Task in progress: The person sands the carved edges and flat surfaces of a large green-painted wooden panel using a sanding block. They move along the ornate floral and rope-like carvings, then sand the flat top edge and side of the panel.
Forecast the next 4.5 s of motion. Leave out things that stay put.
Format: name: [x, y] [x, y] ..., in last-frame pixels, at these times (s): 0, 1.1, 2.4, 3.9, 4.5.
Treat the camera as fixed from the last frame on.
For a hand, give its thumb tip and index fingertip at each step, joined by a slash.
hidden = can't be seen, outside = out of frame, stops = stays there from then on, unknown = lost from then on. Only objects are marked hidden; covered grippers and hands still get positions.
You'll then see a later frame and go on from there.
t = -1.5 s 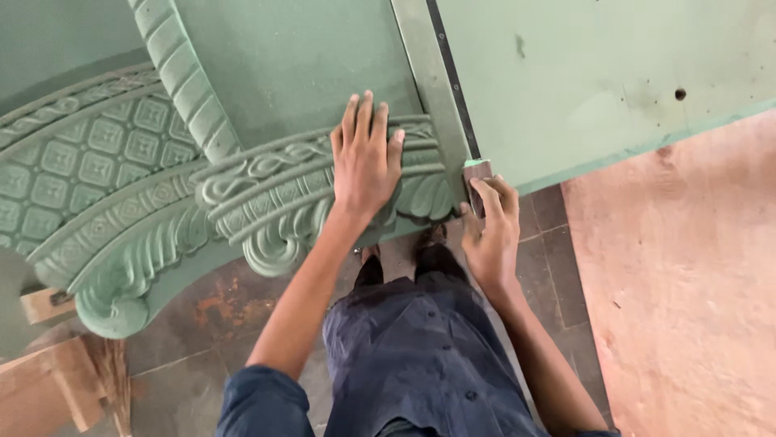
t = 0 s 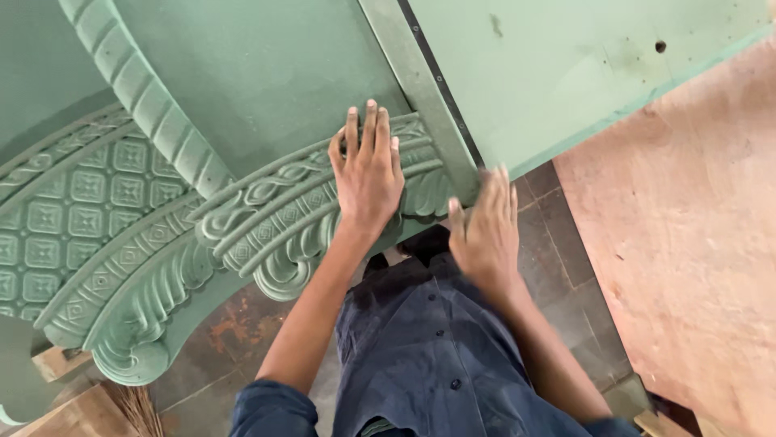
small dark sanding block: [484, 182] outside [383, 1] outside outside
left hand: [392, 143]/[379, 112] [389, 141]/[376, 112] outside outside outside
right hand: [451, 201]/[487, 167] outside [398, 19]/outside outside outside

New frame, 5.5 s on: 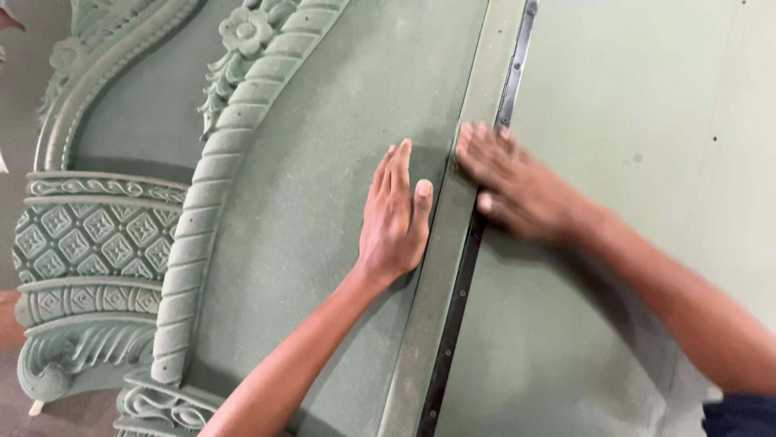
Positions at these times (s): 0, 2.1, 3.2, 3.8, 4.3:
small dark sanding block: [469, 166] hidden outside outside outside
left hand: [425, 182]/[402, 142] [429, 175]/[397, 130] outside outside outside

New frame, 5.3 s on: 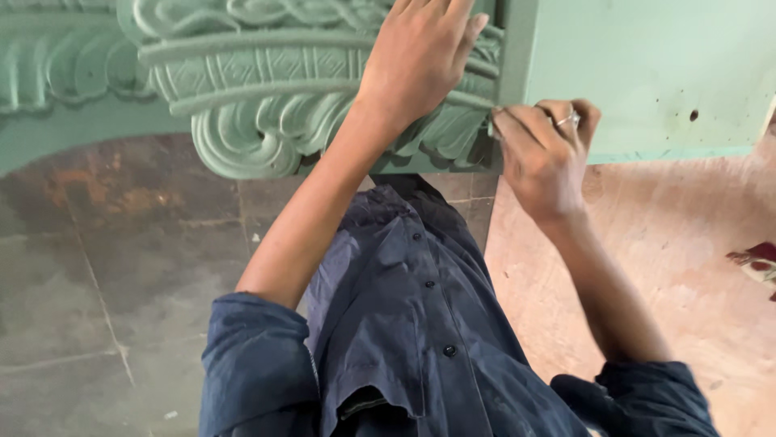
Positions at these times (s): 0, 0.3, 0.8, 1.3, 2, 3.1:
small dark sanding block: [496, 125] [501, 161] [497, 145] [511, 123] [521, 78] [520, 6]
right hand: [500, 134]/[499, 124] [499, 155]/[491, 151] [508, 143]/[496, 141] [520, 131]/[508, 140] [533, 75]/[516, 93] outside/[524, 18]

